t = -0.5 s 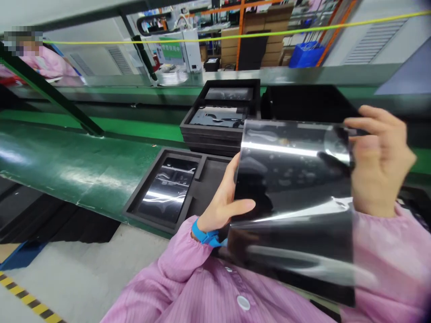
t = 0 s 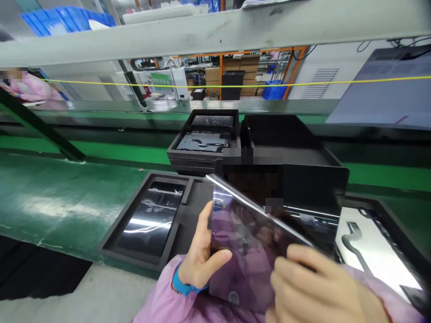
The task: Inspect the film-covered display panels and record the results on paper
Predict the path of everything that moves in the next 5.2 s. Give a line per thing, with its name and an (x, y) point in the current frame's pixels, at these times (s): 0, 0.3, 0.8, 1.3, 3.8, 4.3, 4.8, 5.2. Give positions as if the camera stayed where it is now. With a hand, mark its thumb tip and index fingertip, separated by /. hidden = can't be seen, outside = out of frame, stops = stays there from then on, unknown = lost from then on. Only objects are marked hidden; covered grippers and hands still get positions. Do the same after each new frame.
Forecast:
film-covered display panel: (275, 238) (266, 238) (203, 200) (209, 229) (193, 220) stops
film-covered display panel: (370, 251) (370, 251) (370, 251) (287, 242) (277, 243) (267, 249) (279, 248) hidden
left hand: (231, 248)/(212, 201) (225, 250)/(207, 202) (184, 210)/(162, 183) (198, 222)/(196, 198) (264, 278)/(237, 187) unknown

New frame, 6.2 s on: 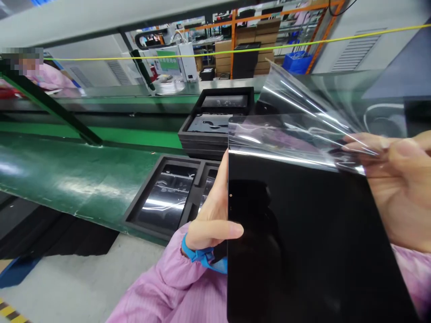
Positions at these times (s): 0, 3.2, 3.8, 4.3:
film-covered display panel: (306, 233) (310, 234) (295, 226) (142, 168)
left hand: (246, 229)/(234, 147) (226, 164)/(225, 150) (200, 160)/(233, 167) (162, 178)/(131, 150)
right hand: (383, 148)/(402, 156) (271, 301)/(246, 313) (264, 272)/(240, 278) (290, 186)/(284, 181)

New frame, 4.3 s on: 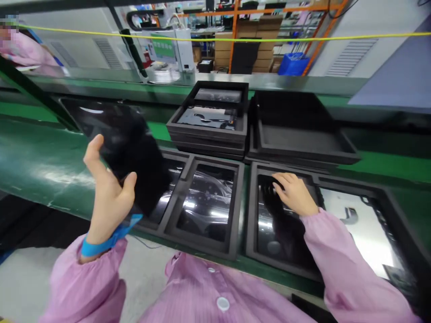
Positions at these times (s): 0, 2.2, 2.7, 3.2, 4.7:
film-covered display panel: (121, 157) (151, 184) stops
film-covered display panel: (283, 220) hidden (282, 201) hidden (233, 206)
left hand: (142, 168)/(106, 136) (239, 224)/(220, 159) (213, 211)/(202, 163) (205, 197)/(198, 159) (210, 182)/(195, 146)

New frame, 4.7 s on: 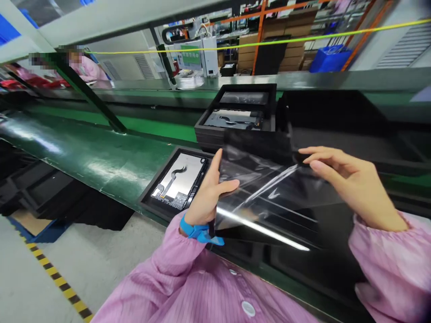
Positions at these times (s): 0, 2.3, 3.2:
film-covered display panel: (276, 202) (169, 174) (169, 174)
film-covered display panel: outside outside (413, 245)
black two-slot foam tray: (195, 187) (150, 170) (148, 171)
left hand: (241, 181)/(225, 146) (189, 185)/(195, 177) (267, 218)/(272, 202)

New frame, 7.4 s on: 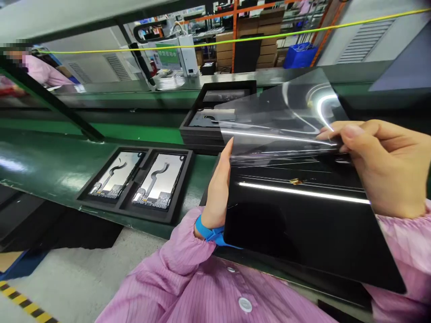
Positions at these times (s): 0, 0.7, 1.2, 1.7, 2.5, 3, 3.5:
film-covered display panel: (300, 211) (245, 156) (240, 204) (240, 193) stops
film-covered display panel: (330, 235) (330, 235) (322, 219) (342, 178) (195, 153) (236, 174) (287, 199)
left hand: (222, 152)/(236, 137) (219, 161)/(209, 143) (227, 189)/(222, 173) (274, 214)/(277, 187) (253, 188)/(245, 172) unknown
right hand: (340, 128)/(345, 153) (299, 173)/(298, 175) (284, 233)/(299, 241) (393, 97)/(333, 131) (274, 185)/(263, 187) unknown

